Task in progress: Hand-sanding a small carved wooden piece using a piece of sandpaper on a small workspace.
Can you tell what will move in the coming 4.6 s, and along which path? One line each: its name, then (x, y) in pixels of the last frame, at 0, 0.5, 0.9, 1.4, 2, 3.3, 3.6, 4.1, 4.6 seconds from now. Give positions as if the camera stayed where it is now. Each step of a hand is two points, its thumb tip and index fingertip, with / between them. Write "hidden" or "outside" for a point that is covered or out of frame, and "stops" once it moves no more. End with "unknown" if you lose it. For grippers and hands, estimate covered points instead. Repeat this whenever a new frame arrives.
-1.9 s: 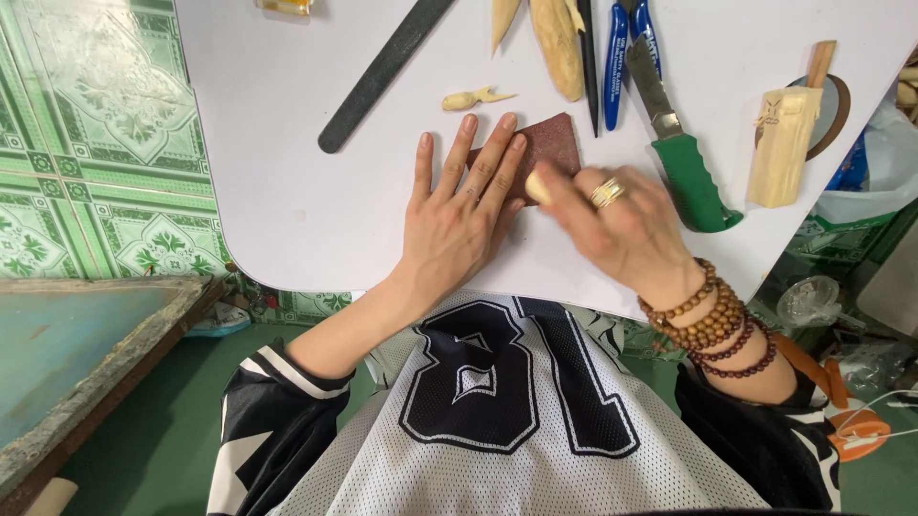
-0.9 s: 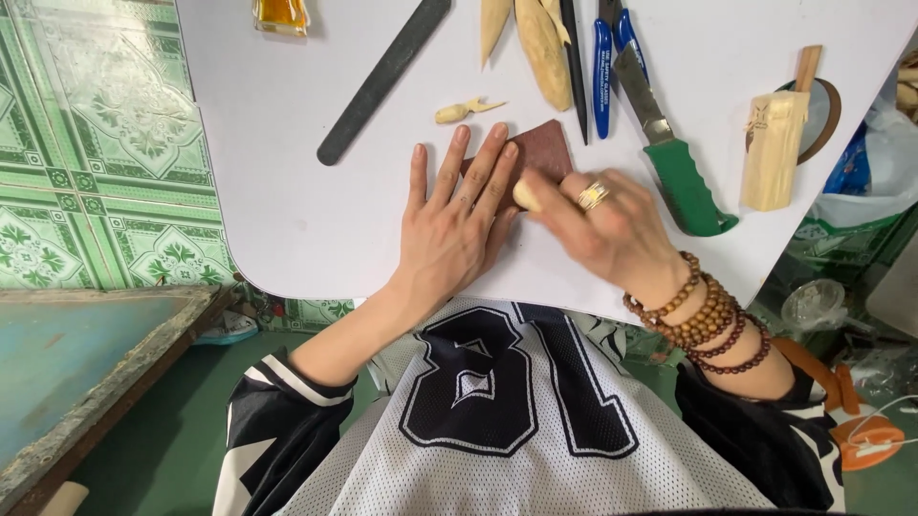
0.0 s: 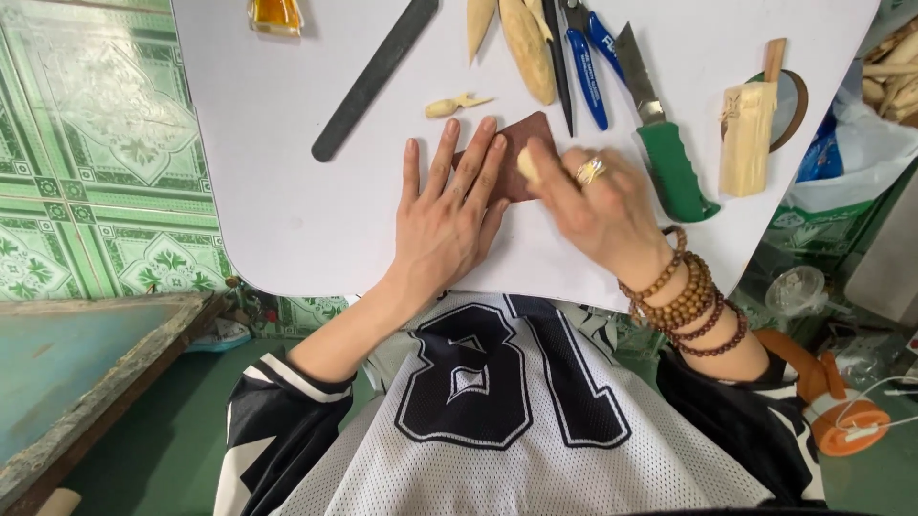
carved wooden piece with ridged body: (531, 166) (594, 199) (587, 188) (538, 175) (536, 183) (534, 182) (529, 177) (519, 171) (516, 170)
reddish-brown sandpaper: (512, 158) (516, 165) (517, 165) (514, 161) (512, 162) (513, 161) (511, 161) (511, 164) (502, 178)
right hand: (533, 187)/(524, 151) (619, 187)/(559, 197) (616, 180)/(565, 213) (539, 185)/(543, 149) (533, 194)/(541, 159) (529, 200)/(544, 159) (522, 193)/(535, 153) (513, 192)/(525, 153) (510, 194)/(524, 146)

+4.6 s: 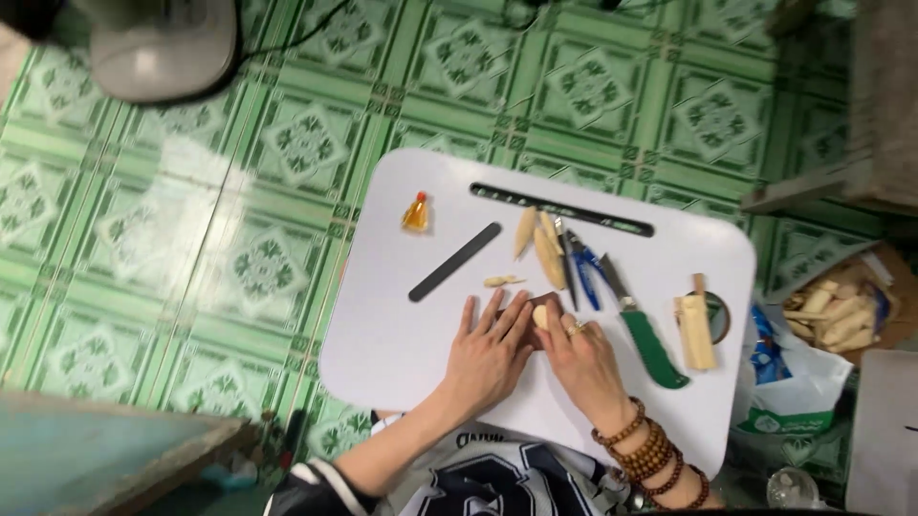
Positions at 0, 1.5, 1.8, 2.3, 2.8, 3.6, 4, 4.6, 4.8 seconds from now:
carved wooden piece with ridged body: (542, 317) (554, 333) (553, 335) (549, 326) (584, 330) (561, 328) (558, 329) (553, 314) (556, 323)
right hand: (537, 334)/(548, 302) (547, 340)/(559, 312) (545, 342)/(556, 318) (541, 335)/(553, 311) (600, 318)/(574, 348) (554, 341)/(565, 312) stops

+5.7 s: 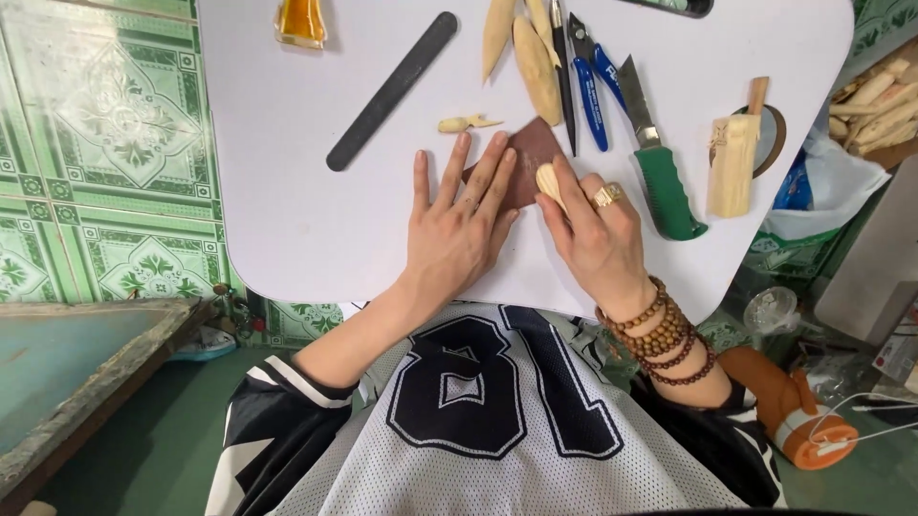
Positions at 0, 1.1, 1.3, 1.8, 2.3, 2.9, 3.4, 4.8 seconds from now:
carved wooden piece with ridged body: (549, 182) (554, 191) (589, 213) (596, 228) (581, 211) (555, 182) (544, 182) (558, 193)
right hand: (540, 195)/(553, 161) (548, 203)/(557, 168) (597, 209)/(564, 202) (621, 215)/(561, 195) (602, 205)/(557, 198) (545, 188)/(557, 154) (538, 195)/(548, 163) (552, 205)/(567, 174)

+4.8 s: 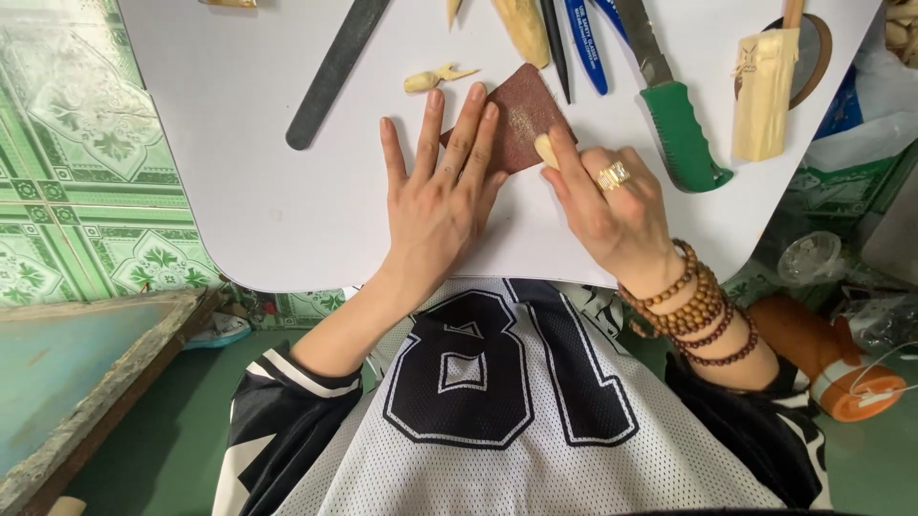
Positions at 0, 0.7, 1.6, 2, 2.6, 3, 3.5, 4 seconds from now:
carved wooden piece with ridged body: (548, 149) (575, 208) (534, 216) (535, 218) (539, 236) stops
left hand: (510, 163)/(493, 104) (511, 202)/(511, 138) (503, 224)/(508, 187) (520, 241)/(523, 194) (507, 241)/(522, 212) (515, 256)/(527, 214) (507, 245)/(525, 204) (509, 246)/(522, 201)
right hand: (543, 164)/(556, 126) (606, 216)/(554, 172) (567, 219)/(567, 201) (570, 221)/(569, 204) (579, 238)/(577, 218) (579, 240)/(578, 222) (554, 243)/(571, 212) (554, 245)/(566, 218)

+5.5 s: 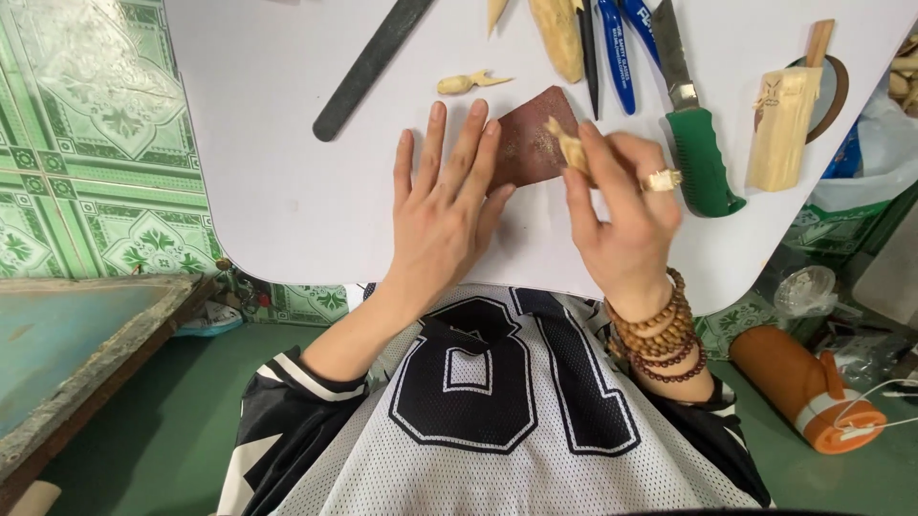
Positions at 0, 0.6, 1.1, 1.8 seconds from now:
carved wooden piece with ridged body: (572, 151) (600, 178) (579, 227) (566, 239)
left hand: (513, 180)/(500, 124) (521, 181)/(497, 122) (552, 229)/(561, 170) (566, 231)/(563, 210)
right hand: (573, 165)/(585, 127) (603, 198)/(605, 165) (593, 247)/(565, 208) (578, 250)/(562, 241)

